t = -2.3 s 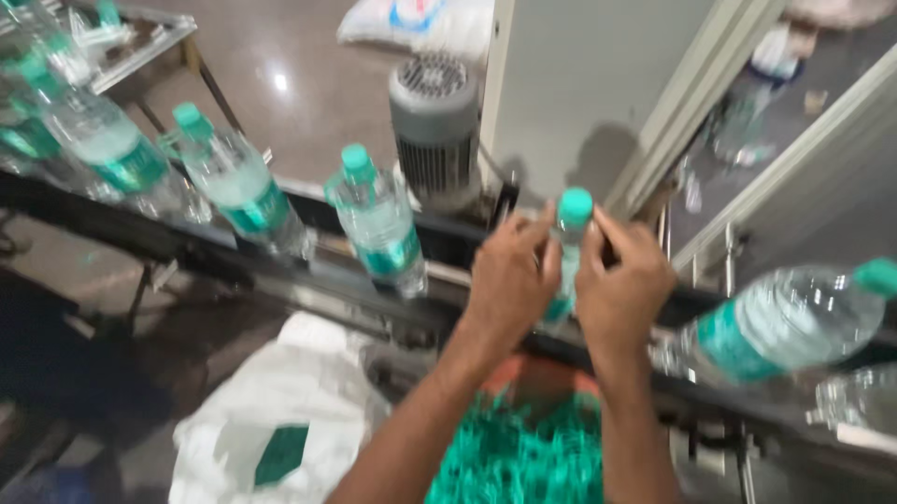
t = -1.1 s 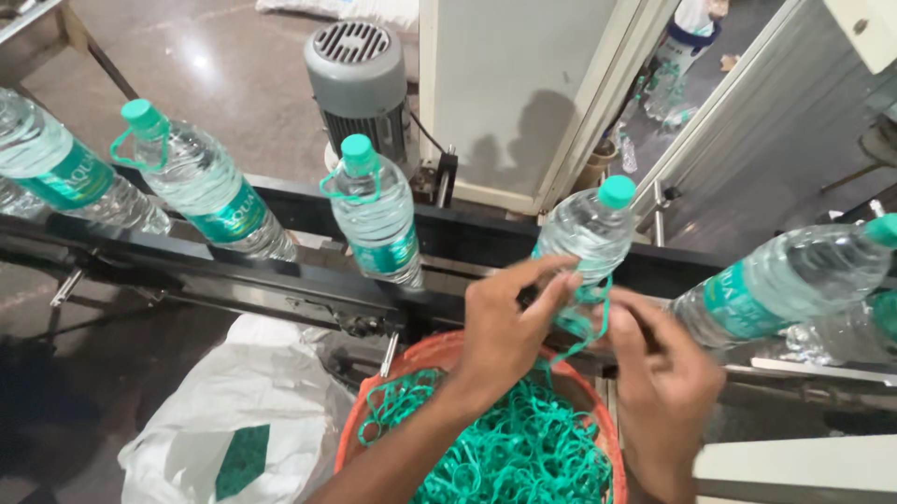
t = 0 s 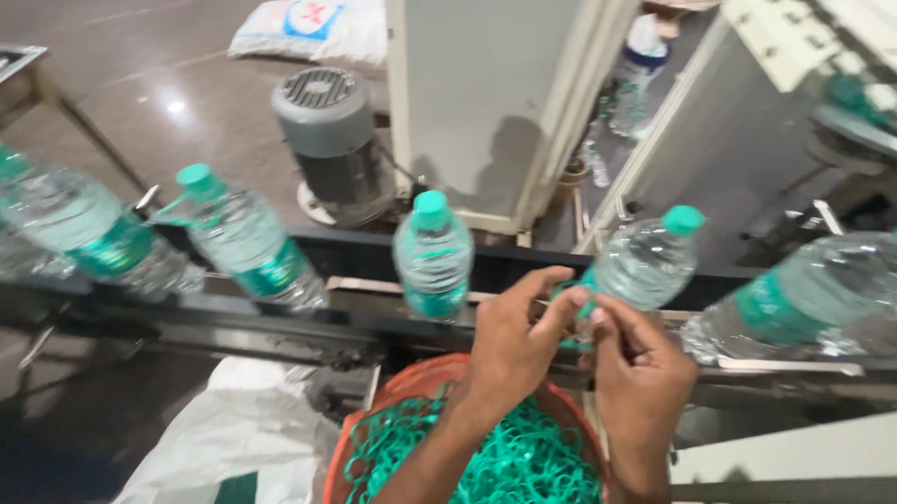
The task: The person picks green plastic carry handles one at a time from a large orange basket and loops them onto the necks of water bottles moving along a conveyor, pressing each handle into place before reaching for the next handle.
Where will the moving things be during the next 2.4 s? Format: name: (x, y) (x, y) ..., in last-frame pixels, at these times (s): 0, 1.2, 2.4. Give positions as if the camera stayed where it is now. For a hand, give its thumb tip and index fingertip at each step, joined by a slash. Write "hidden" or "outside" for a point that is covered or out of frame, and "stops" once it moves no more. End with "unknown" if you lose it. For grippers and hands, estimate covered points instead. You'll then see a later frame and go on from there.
green plastic carry handle: (580, 302) (621, 243) (621, 243)
green plastic carry handle: hidden (641, 406) outside
left hand: (577, 295)/(566, 274) (586, 428)/(582, 418) (886, 236)/(879, 206)
right hand: (600, 316)/(600, 299) (648, 435)/(644, 434) outside

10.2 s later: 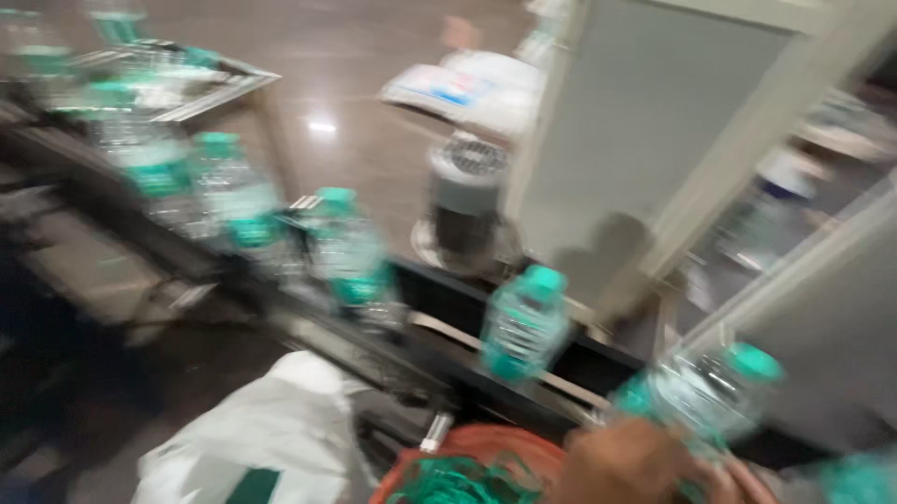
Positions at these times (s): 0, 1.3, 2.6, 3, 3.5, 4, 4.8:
left hand: (673, 460)/(678, 446) outside outside outside outside outside outside

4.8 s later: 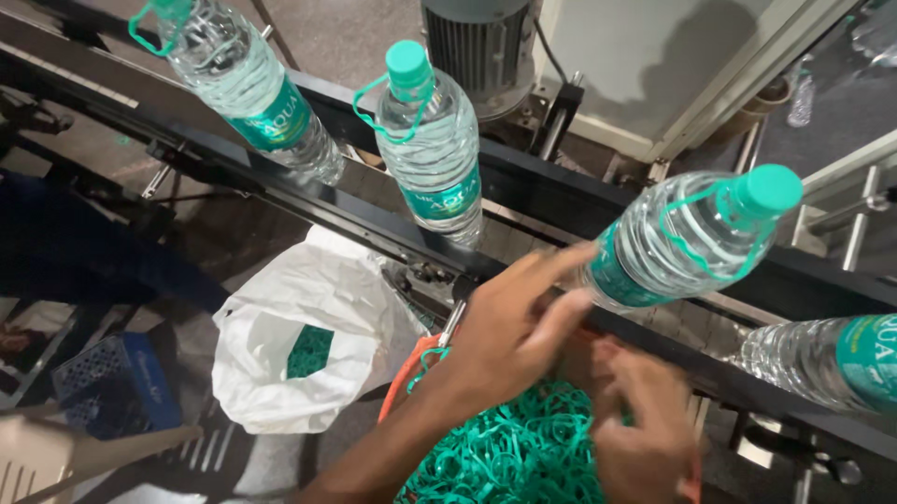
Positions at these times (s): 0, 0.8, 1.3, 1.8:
green plastic carry handle: hidden (622, 407) (664, 424) outside
left hand: (576, 300)/(583, 258) (619, 405)/(641, 388) (677, 420)/(670, 404) (882, 339)/(888, 300)
right hand: (610, 368)/(610, 343) (640, 428)/(642, 404) (698, 446)/(697, 436) outside

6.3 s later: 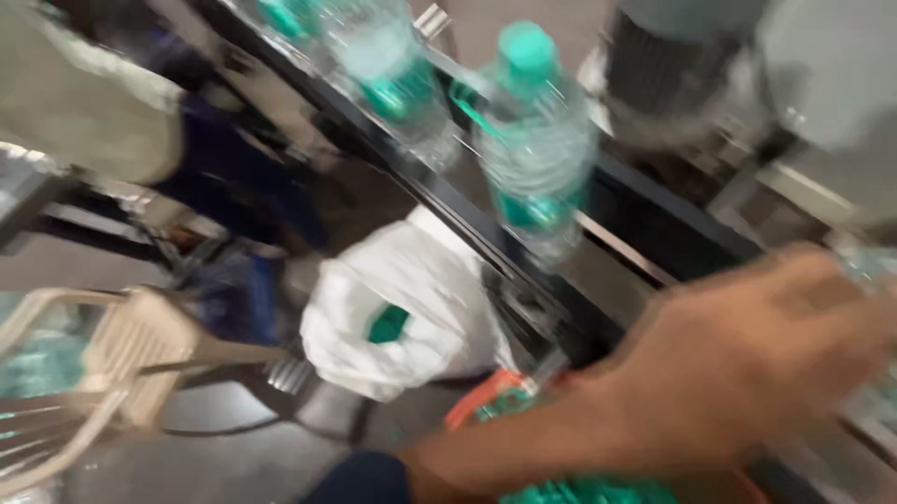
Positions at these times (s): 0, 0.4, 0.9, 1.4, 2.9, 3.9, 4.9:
left hand: (896, 396)/outside (602, 503)/(611, 474) outside outside unknown
right hand: (822, 448)/(851, 425) (637, 497)/(657, 480) outside unknown

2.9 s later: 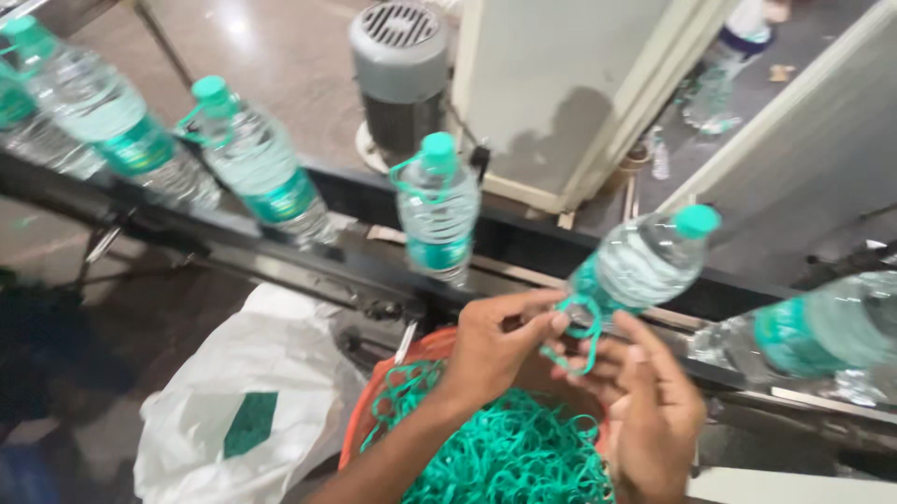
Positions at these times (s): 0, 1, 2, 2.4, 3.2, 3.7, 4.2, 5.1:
green plastic carry handle: (575, 333) (634, 268) stops
green plastic carry handle: hidden hidden outside (848, 389) stops
green plastic carry handle: hidden hidden hidden hidden (611, 448) (629, 474) (660, 492) (765, 378)
left hand: (564, 323)/(571, 298) (507, 366)/(506, 356) outside (746, 383)/(731, 345) (624, 468)/(615, 454) (641, 501)/(629, 483) outside/(669, 491) (754, 382)/(759, 361)
right hand: (614, 348)/(609, 319) (526, 387)/(532, 380) outside (657, 423)/(657, 417) (620, 465)/(615, 450) (644, 491)/(642, 472) outside (784, 391)/(792, 378)

